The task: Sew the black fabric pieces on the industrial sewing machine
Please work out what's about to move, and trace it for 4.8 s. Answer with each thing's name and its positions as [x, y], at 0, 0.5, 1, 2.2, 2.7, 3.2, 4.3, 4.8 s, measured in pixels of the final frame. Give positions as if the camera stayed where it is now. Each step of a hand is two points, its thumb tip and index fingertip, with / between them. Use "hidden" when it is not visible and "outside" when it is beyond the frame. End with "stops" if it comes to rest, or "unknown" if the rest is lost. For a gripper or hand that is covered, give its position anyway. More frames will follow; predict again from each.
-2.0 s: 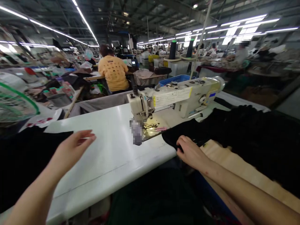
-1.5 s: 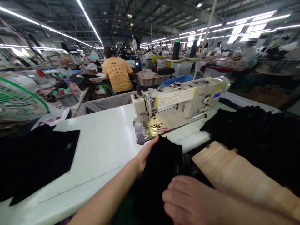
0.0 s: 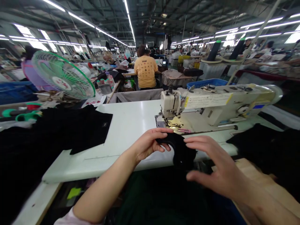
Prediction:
black fabric piece with small label: [180, 153] [173, 154] [175, 158] [179, 144] [178, 142] [174, 142] [162, 151] [162, 149]
left hand: [167, 136]/[173, 131] [180, 129]/[166, 144] [179, 126]/[169, 142] [151, 117]/[150, 120] [149, 121]/[147, 108] [171, 114]/[172, 119] [164, 124]/[163, 126] [164, 123]/[163, 125]
right hand: [186, 170]/[187, 147] [191, 136]/[184, 127] [189, 149]/[195, 150] [206, 131]/[202, 133] [196, 125]/[193, 110] [178, 138]/[175, 131] [170, 140]/[167, 135] [170, 139]/[167, 134]

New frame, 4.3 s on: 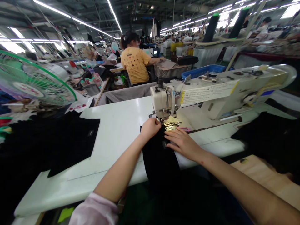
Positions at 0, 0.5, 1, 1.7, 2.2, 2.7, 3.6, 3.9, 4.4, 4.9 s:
black fabric piece with small label: [159, 157] [159, 155] [159, 155] [156, 150] [153, 155] [154, 154] [158, 152] [159, 147] [157, 143] [153, 133]
left hand: [159, 125]/[159, 127] [159, 124]/[158, 126] [158, 123]/[158, 125] [155, 190]/[151, 189] [148, 193]/[151, 201] [149, 191]/[153, 198] [146, 185]/[152, 196] [172, 180]/[171, 170] [173, 167]/[174, 164] [168, 149]/[170, 140]
right hand: [167, 145]/[163, 139] [167, 143]/[163, 137] [167, 142]/[163, 137] [158, 185]/[153, 184] [158, 188]/[148, 187] [155, 193]/[147, 190] [177, 165]/[184, 174] [178, 165]/[182, 173] [183, 170]/[179, 170] [176, 160]/[173, 162]

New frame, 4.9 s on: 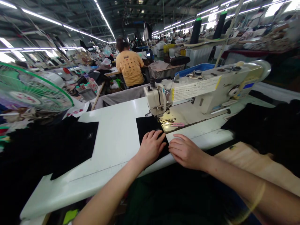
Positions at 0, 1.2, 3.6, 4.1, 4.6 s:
black fabric piece with small label: [149, 130] [143, 113] hidden hidden hidden
stack of black fabric pieces: [268, 134] [268, 134] [268, 134] outside outside
left hand: [164, 143]/[166, 135] [157, 126]/[159, 125] unknown
right hand: [172, 152]/[169, 154] [163, 128]/[160, 128] [288, 142]/[298, 127] outside outside

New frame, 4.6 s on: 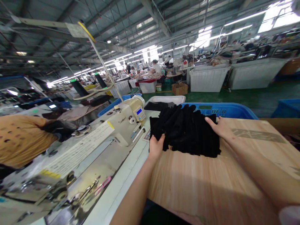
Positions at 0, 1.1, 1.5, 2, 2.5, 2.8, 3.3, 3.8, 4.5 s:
stack of black fabric pieces: [185, 130] [158, 128] [155, 130] [158, 138] stops
black fabric piece with small label: hidden hidden [142, 132] [144, 133] [139, 135] [99, 198] outside outside outside
left hand: [164, 133]/[163, 129] [147, 144]/[154, 132] [153, 161]/[154, 146] [140, 197]/[141, 178] [130, 205]/[136, 192] [71, 201]/[108, 189] outside outside outside

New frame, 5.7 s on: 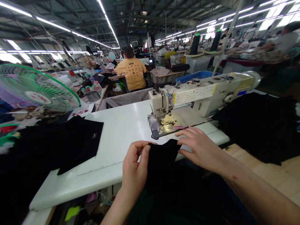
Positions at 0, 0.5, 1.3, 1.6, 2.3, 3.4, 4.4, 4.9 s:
black fabric piece with small label: [163, 162] [162, 164] [161, 158] [169, 164] [159, 157] [159, 150] stops
left hand: [149, 147]/[151, 146] [136, 145]/[135, 145] [135, 144]/[132, 141] [163, 144]/[167, 142] [155, 126]/[156, 129] [157, 122]/[157, 125] stops
right hand: [179, 153]/[175, 151] [180, 146]/[179, 146] [174, 140]/[174, 142] [166, 141]/[165, 143] [168, 169]/[178, 178] [162, 138]/[160, 133] stops

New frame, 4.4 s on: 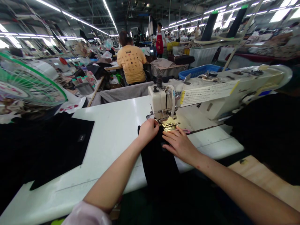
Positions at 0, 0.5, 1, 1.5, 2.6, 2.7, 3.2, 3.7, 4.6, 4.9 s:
black fabric piece with small label: [158, 158] [158, 157] [160, 154] [154, 153] [149, 156] [149, 155] [147, 160] [147, 159] [157, 158] [157, 157]
left hand: [157, 125]/[157, 127] [156, 124]/[157, 127] [153, 133]/[153, 126] [154, 196]/[148, 192] [141, 192]/[140, 194] [140, 193]/[139, 196] [141, 200]/[141, 200] [142, 203]/[145, 198] [148, 196]/[150, 199] [148, 197]/[148, 202]
right hand: [164, 145]/[161, 138] [163, 145]/[160, 137] [169, 147]/[164, 141] [156, 196]/[151, 194] [156, 186]/[151, 189] [156, 186]/[150, 189] [149, 197]/[143, 200] [149, 198]/[142, 201] [179, 177]/[182, 182] [179, 170]/[181, 179]

